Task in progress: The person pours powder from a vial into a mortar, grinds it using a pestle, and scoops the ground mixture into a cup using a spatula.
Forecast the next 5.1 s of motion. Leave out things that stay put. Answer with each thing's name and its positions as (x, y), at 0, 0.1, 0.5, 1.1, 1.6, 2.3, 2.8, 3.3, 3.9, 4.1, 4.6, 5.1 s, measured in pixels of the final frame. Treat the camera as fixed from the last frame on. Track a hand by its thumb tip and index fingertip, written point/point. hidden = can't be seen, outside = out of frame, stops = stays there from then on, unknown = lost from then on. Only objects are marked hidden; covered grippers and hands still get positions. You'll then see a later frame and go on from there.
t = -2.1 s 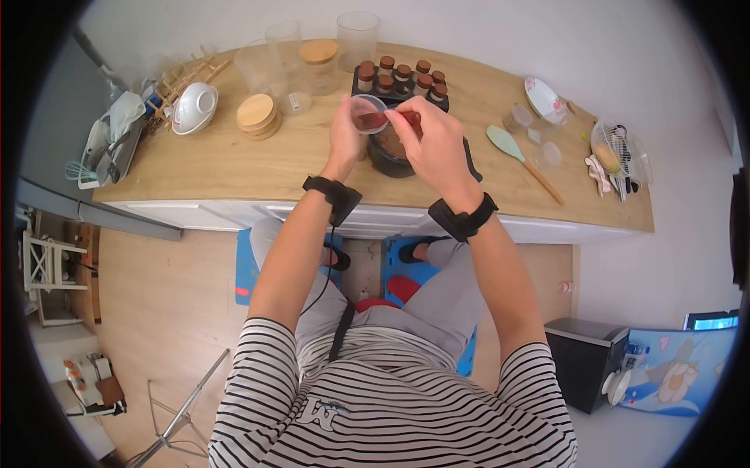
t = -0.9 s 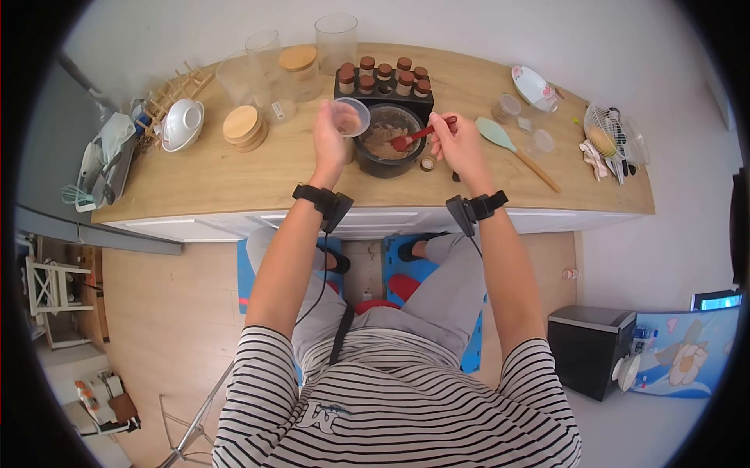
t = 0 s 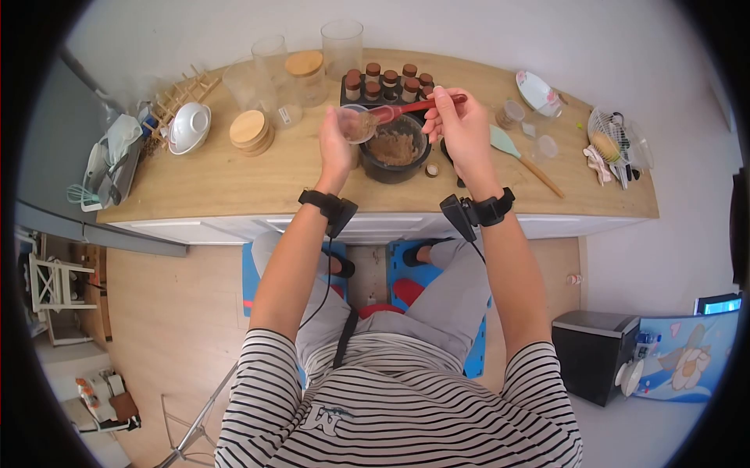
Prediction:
red silicone spatula: (412, 106) (410, 106) (391, 111) (423, 117) (405, 136) (420, 138) (437, 118) (402, 108) (379, 112) (373, 121) (386, 112) (409, 138)
right hand: (440, 88)/(432, 100) (435, 88)/(429, 99) (409, 104)/(410, 107) (445, 120)/(442, 119) (415, 127)/(417, 132) (431, 124)/(431, 133) (470, 106)/(461, 119) (424, 86)/(420, 99) (384, 115)/(391, 114) (383, 119)/(389, 117) (395, 120)/(397, 117) (420, 124)/(424, 130)

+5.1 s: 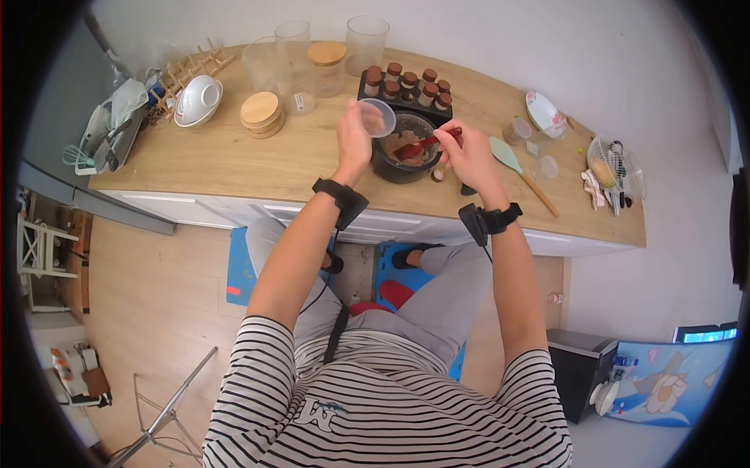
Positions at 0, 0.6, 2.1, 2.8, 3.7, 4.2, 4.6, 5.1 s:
red silicone spatula: (427, 142) (435, 139) (454, 119) (396, 116) (438, 120) (422, 136) (436, 136) (435, 147)
right hand: (439, 129)/(442, 135) (444, 128)/(445, 131) (490, 109)/(481, 119) (409, 116)/(413, 115) (455, 115)/(454, 120) (433, 124)/(433, 133) (447, 121)/(449, 130) (453, 131)/(449, 141)

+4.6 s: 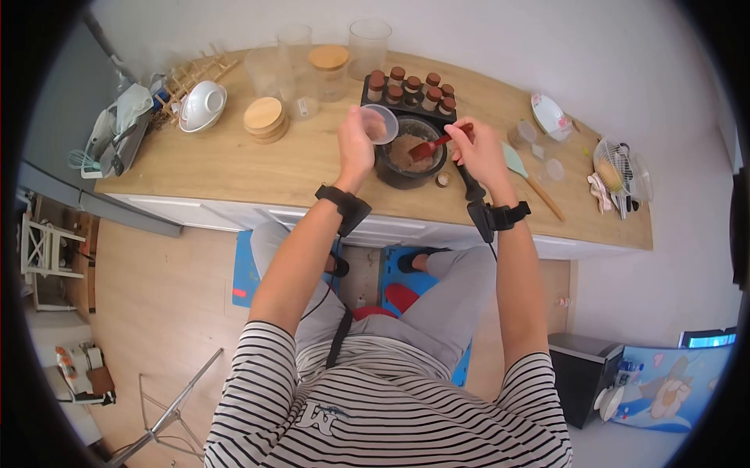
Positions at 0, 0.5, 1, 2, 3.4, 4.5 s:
red silicone spatula: (439, 142) (439, 152) (438, 150) (402, 123) (434, 135) (442, 151)
right hand: (450, 126)/(452, 135) (456, 136)/(452, 146) (463, 137)/(456, 148) (411, 126)/(417, 124) (441, 143)/(440, 139) (469, 141)/(461, 149)

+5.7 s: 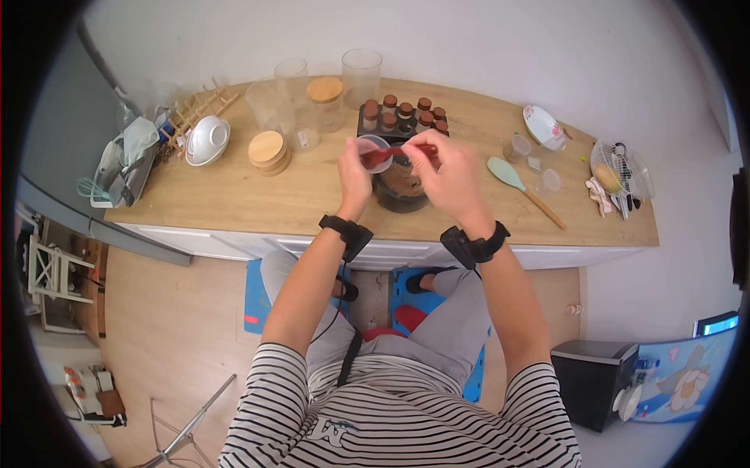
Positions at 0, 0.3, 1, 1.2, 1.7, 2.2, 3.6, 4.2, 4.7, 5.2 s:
red silicone spatula: (396, 151) (396, 152) (397, 156) (398, 156) (406, 162) (405, 161) (412, 159) (404, 172) (410, 163) (404, 163)
right hand: (408, 149)/(413, 150) (409, 151)/(415, 150) (408, 152)/(412, 151) (411, 149)/(414, 151) (413, 161)/(420, 163) (410, 162)/(418, 162) (413, 168)/(422, 168) (406, 180)/(414, 172) (410, 174)/(417, 168) (408, 169)/(412, 164)

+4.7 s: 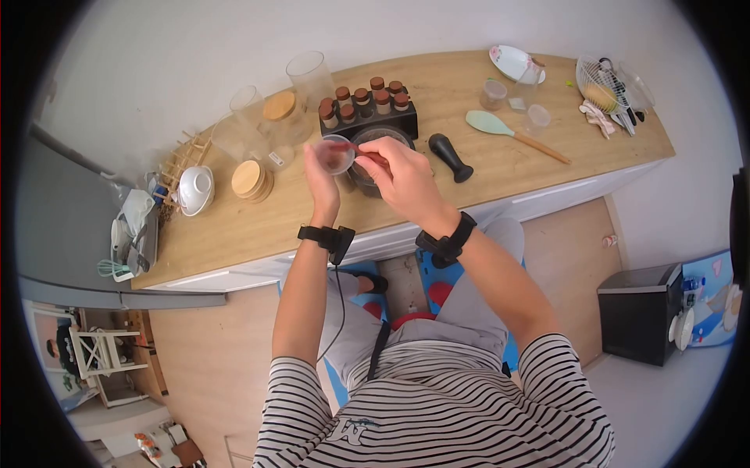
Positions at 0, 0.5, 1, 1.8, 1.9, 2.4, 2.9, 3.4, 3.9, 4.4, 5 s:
red silicone spatula: (356, 152) (352, 153) (353, 150) (388, 138) (387, 132) (391, 153) (383, 147) (399, 125) (407, 149) (404, 121) (358, 135)
right hand: (360, 162)/(365, 154) (357, 158)/(360, 151) (366, 147)/(364, 145) (396, 140)/(397, 138) (397, 132)/(398, 132) (393, 144)/(397, 146) (386, 143)/(391, 142) (403, 126)/(407, 125) (426, 130)/(422, 142) (432, 100)/(426, 114) (369, 121)/(369, 130)

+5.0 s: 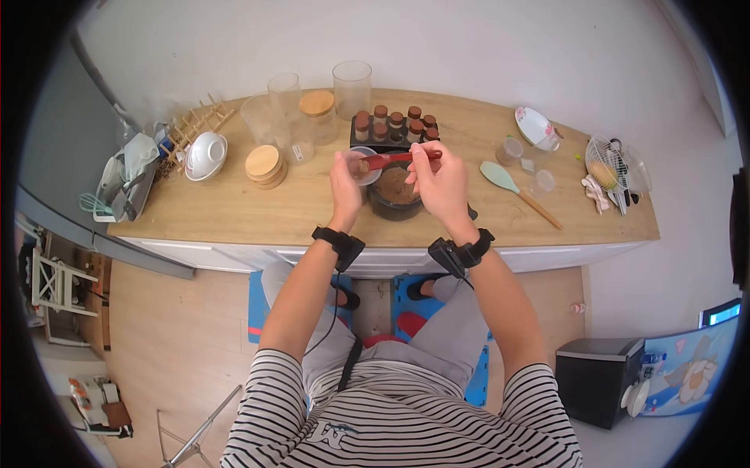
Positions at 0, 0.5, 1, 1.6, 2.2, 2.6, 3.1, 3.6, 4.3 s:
red silicone spatula: (400, 157) (383, 165) (385, 168) (429, 149) (424, 182) (437, 168) (400, 155) (422, 164) (436, 160)
right hand: (415, 148)/(410, 155) (389, 170)/(393, 166) (392, 166)/(394, 163) (436, 151)/(437, 150) (436, 170)/(434, 179) (462, 158)/(455, 167) (414, 150)/(412, 154) (432, 163)/(432, 165) (464, 151)/(456, 160)

